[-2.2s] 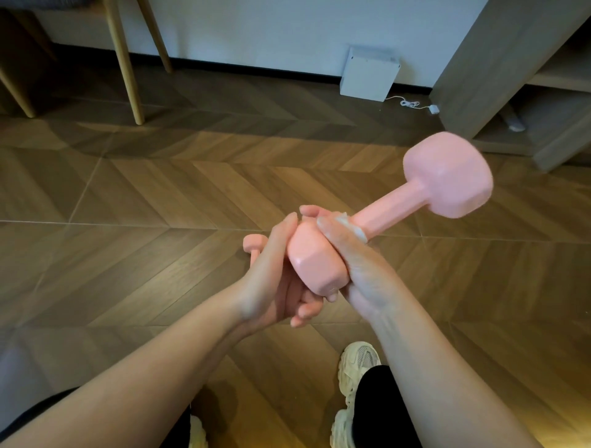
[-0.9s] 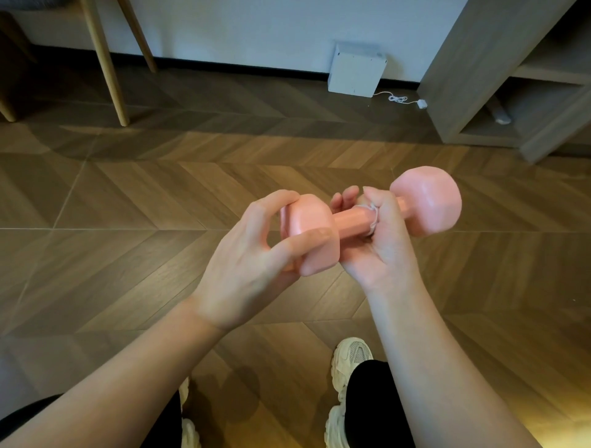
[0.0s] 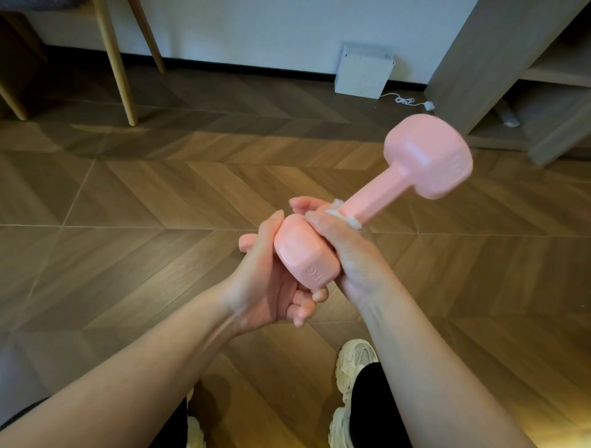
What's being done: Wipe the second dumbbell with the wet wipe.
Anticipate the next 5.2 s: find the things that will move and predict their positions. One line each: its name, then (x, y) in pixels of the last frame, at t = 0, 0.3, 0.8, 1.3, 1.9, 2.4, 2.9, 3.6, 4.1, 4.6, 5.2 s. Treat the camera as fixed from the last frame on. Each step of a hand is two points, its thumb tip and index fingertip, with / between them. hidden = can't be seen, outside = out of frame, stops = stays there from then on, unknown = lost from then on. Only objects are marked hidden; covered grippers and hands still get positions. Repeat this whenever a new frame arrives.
pink dumbbell: (371, 199) (361, 201) (368, 217) (367, 227) (362, 223) (366, 208) (347, 233) (348, 233) (328, 208) (330, 207) (321, 238)
white wet wipe: (344, 216) (338, 212) (365, 215) (391, 219) (387, 218) (346, 216) (349, 231) (367, 223) (363, 221) (357, 239) (337, 245)
left hand: (283, 208)/(343, 265) (291, 211)/(322, 263) (317, 263)/(324, 215) (310, 258)/(330, 236) (295, 221)/(319, 253) (313, 240)/(308, 225) (306, 277)/(312, 219) (299, 249)/(311, 259) (281, 232)/(298, 237) (288, 228)/(311, 240) (284, 255)/(280, 270)
right hand: (309, 213)/(301, 205) (295, 210)/(291, 213) (311, 208)/(301, 211) (363, 194)/(365, 194) (369, 183)/(371, 185) (302, 206)/(304, 213) (327, 207)/(328, 214) (356, 187)/(351, 196) (348, 202)/(340, 190) (332, 215)/(324, 213) (324, 238)/(316, 242)

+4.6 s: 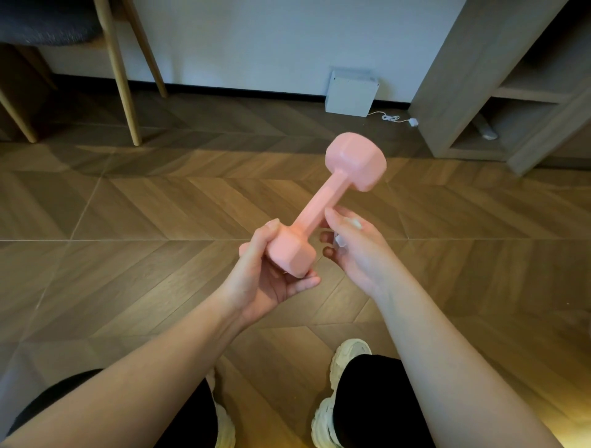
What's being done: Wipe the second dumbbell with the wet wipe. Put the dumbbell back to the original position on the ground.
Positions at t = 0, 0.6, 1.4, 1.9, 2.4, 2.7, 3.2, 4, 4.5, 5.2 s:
pink dumbbell: (321, 205) (316, 239) (295, 271) (314, 244) (422, 155) (477, 116) (524, 92) (477, 118) (438, 137) (427, 140)
pink dumbbell: (243, 250) (243, 250) (258, 260) (278, 230) (389, 115) (451, 78) (492, 59) (464, 105) (426, 127) (420, 132)
white wet wipe: (346, 233) (331, 247) (307, 277) (327, 256) (429, 180) (481, 142) (525, 118) (476, 131) (437, 144) (427, 145)
left hand: (287, 221)/(306, 236) (282, 257)/(279, 271) (257, 273)/(251, 277) (273, 253)/(267, 255) (360, 172)/(357, 174) (416, 136)/(411, 144) (462, 103)/(453, 112) (444, 128)/(443, 131) (413, 144)/(412, 144) (411, 143)/(412, 146)
right hand: (323, 213)/(317, 212) (319, 241)/(312, 245) (295, 273)/(295, 276) (315, 251)/(312, 256) (412, 172)/(406, 178) (466, 132)/(456, 143) (514, 111)/(505, 119) (471, 124)/(464, 129) (433, 141)/(431, 145) (425, 143)/(421, 149)

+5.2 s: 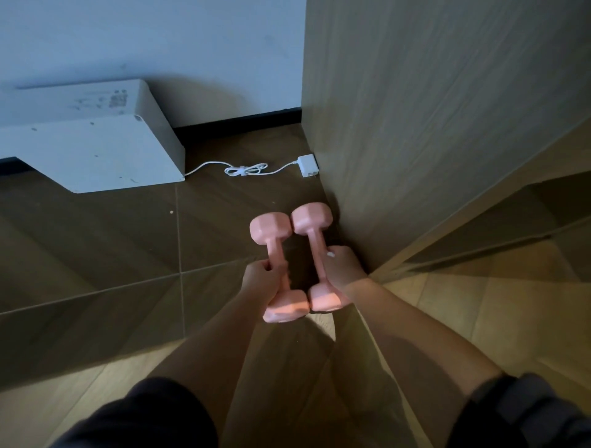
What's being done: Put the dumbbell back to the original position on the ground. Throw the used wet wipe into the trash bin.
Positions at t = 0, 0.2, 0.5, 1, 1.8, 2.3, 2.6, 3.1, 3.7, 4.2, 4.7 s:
pink dumbbell: (319, 256) (321, 256) (321, 257) (321, 255) (326, 243) stops
pink dumbbell: (278, 264) (280, 263) (280, 264) (280, 262) (286, 251) stops
white wet wipe: (331, 254) (332, 255) (340, 281) (349, 307) (351, 294) (353, 293) (354, 294) (353, 295) (387, 309) outside hidden
left hand: (283, 263)/(287, 269) (285, 263)/(288, 267) (296, 303)/(283, 259) (292, 320)/(299, 285) (304, 306)/(302, 271) (304, 304)/(304, 270) (304, 302)/(304, 269) (304, 305)/(305, 271) (292, 312)/(288, 282) outside/(283, 368) unknown
right hand: (323, 251)/(318, 264) (324, 254)/(319, 264) (330, 272)/(327, 248) (342, 305)/(339, 267) (360, 290)/(354, 274) (357, 283)/(346, 250) (358, 284)/(346, 251) (359, 286)/(348, 252) (385, 314)/(371, 308) outside unknown

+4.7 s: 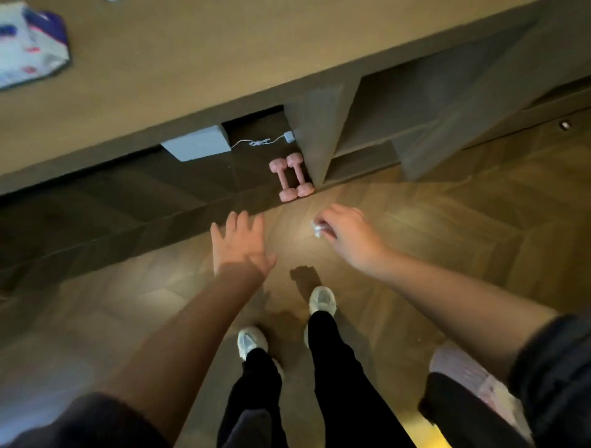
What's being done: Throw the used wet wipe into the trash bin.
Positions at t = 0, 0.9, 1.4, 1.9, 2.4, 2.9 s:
white wet wipe: (319, 229) outside outside outside outside outside
left hand: (277, 247)/(260, 211) outside outside outside outside outside
right hand: (323, 233)/(317, 225) outside outside outside outside outside

